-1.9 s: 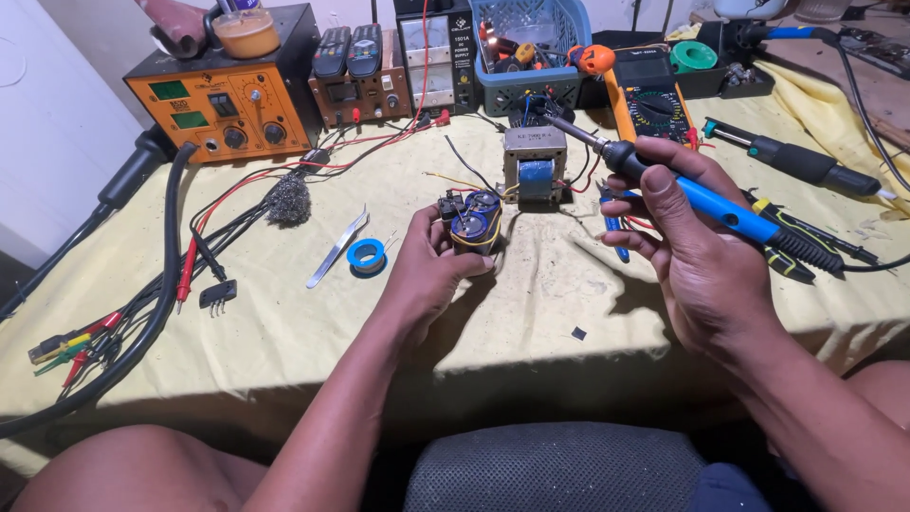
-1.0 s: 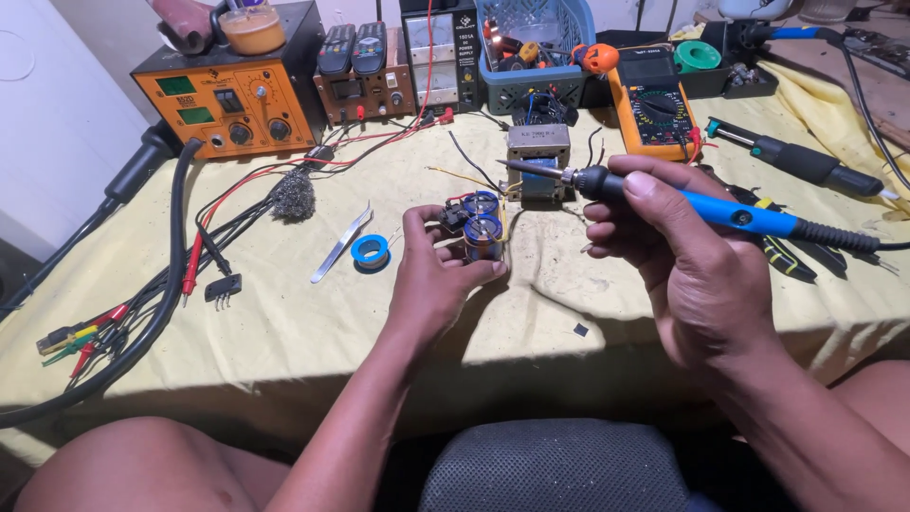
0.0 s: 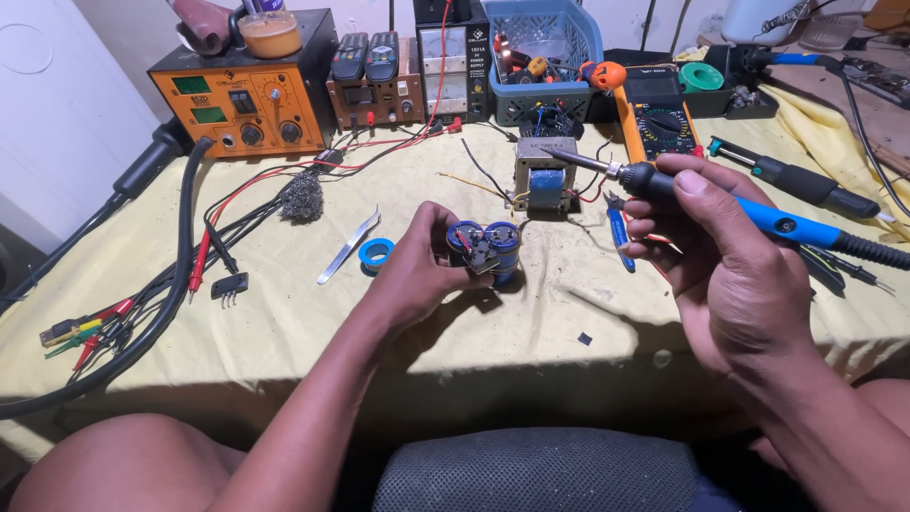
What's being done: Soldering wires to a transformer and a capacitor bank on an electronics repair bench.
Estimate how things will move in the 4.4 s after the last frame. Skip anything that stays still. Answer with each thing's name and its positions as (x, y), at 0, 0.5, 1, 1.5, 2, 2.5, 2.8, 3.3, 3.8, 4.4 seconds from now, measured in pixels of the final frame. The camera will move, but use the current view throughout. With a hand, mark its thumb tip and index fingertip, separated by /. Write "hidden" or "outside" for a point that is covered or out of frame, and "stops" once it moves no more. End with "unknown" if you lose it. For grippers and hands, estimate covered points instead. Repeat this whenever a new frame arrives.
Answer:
blue soldering iron: (725, 208) (717, 232) (657, 275) (639, 284) (636, 283) (638, 284) (638, 287) (639, 291) stops
blue capacitor bank: (485, 252) (468, 260) stops
left hand: (490, 281)/(456, 237) (444, 288)/(445, 245) (457, 295)/(444, 255) stops
right hand: (684, 181)/(662, 164) (670, 213)/(653, 191) (609, 267)/(594, 257) (593, 276)/(576, 265) (588, 278)/(579, 258) (585, 276)/(580, 257) (586, 281)/(581, 260) (587, 288)/(582, 263) (581, 287)/(580, 262) (576, 294)/(574, 268)

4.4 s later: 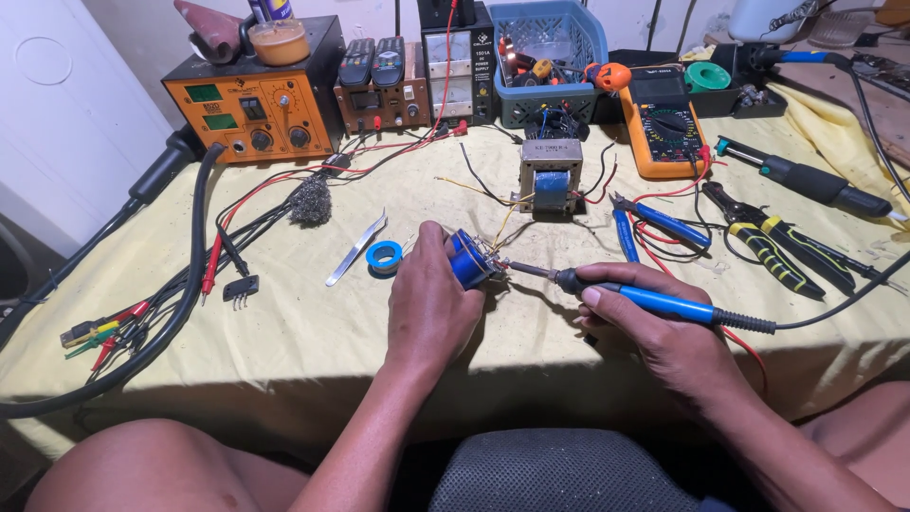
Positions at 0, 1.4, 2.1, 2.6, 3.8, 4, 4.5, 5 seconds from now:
left hand: (462, 296)/(450, 253) (461, 295)/(449, 254) (485, 295)/(461, 244) (493, 296)/(468, 238) stops

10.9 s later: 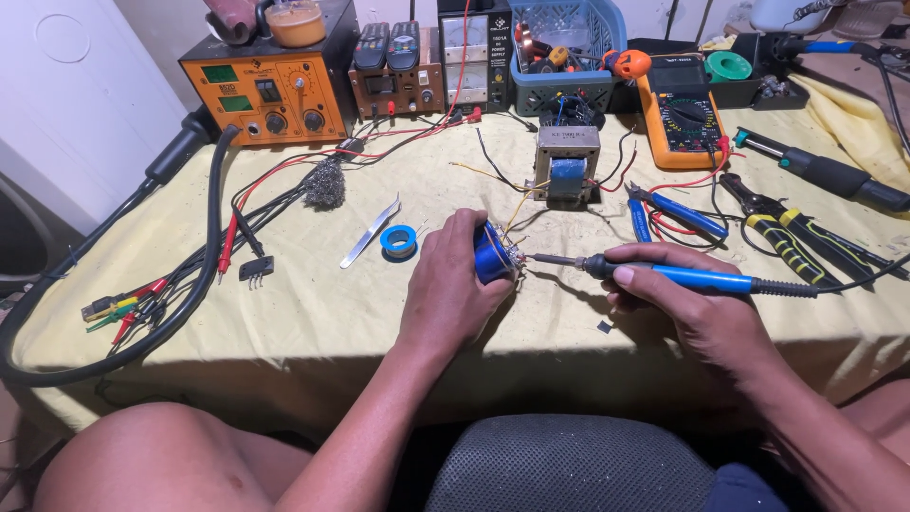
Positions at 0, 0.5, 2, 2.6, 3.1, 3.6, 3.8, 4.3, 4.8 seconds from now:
blue soldering iron: (670, 276) (661, 278) (682, 265) (662, 275) (667, 284) (666, 282) (665, 285) (651, 295) (667, 293)
blue capacitor bank: (493, 252) (494, 254) (478, 231) (484, 230) (487, 230) stops
left hand: (506, 283)/(489, 229) (507, 283)/(489, 227) (511, 242)/(469, 198) (513, 241)/(475, 202) (513, 243)/(477, 205) stops
right hand: (620, 271)/(606, 257) (610, 274)/(597, 257) (636, 250)/(624, 233) (615, 259)/(607, 235) (616, 266)/(607, 241) (618, 265)/(609, 241) (613, 270)/(608, 243) (603, 280)/(600, 250) (620, 279)/(611, 254)

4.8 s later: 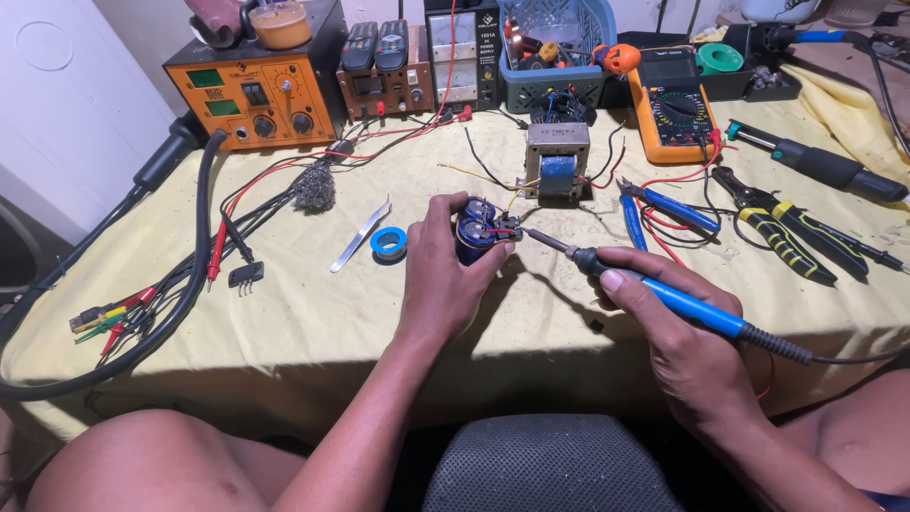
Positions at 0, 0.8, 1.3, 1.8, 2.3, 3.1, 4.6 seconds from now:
blue soldering iron: (657, 290) (679, 275) (679, 277) (681, 277) (680, 275) (688, 271) (578, 208)
blue capacitor bank: (482, 230) (460, 224) (455, 231) (462, 225) stops
yellow wire: (513, 199) (513, 199) (513, 199) (513, 199) (513, 199) (513, 199) (513, 220)
left hand: (510, 245)/(471, 206) (487, 239)/(452, 200) (458, 257)/(465, 195) (442, 244)/(472, 186) (436, 249)/(443, 195) (454, 242)/(450, 237) (518, 257)/(504, 237)
right hand: (609, 277)/(601, 252) (636, 257)/(633, 232) (635, 257)/(631, 233) (636, 255)/(632, 231) (637, 257)/(634, 232) (637, 254)/(645, 217) (522, 219)/(537, 179)

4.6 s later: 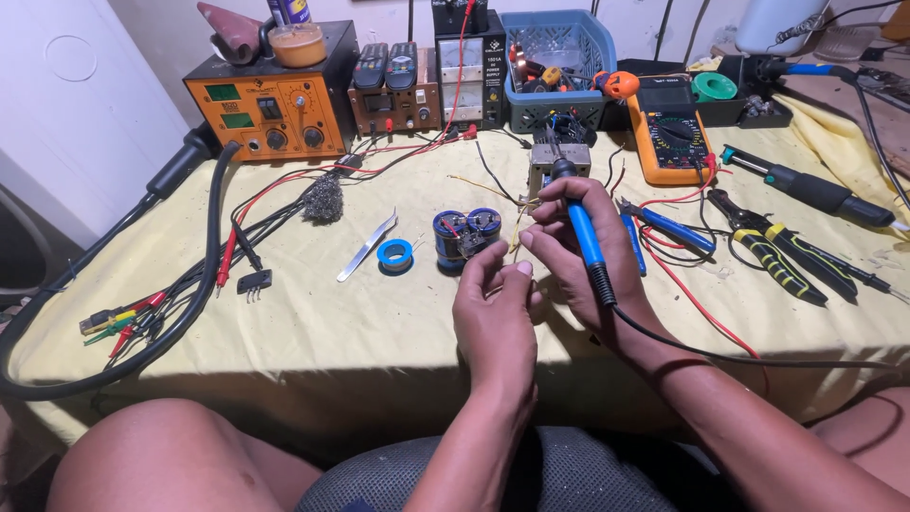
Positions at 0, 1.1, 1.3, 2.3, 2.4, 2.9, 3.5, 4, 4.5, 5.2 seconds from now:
blue soldering iron: (580, 223) (578, 219) (591, 214) (625, 254) stops
blue capacitor bank: (466, 238) (466, 238) (466, 238) (470, 226) (473, 223) stops
left hand: (522, 269)/(508, 249) (525, 257)/(532, 254) (523, 265)/(525, 256) (456, 251)/(460, 206) (456, 245)/(463, 200) (448, 216)/(451, 202) (495, 243)/(500, 234) (484, 242)/(479, 236) (484, 262)/(481, 252) (497, 241)/(441, 198)
right hand: (527, 233)/(542, 195) (538, 235)/(535, 198) (548, 227)/(548, 194) (592, 263)/(588, 236) stops

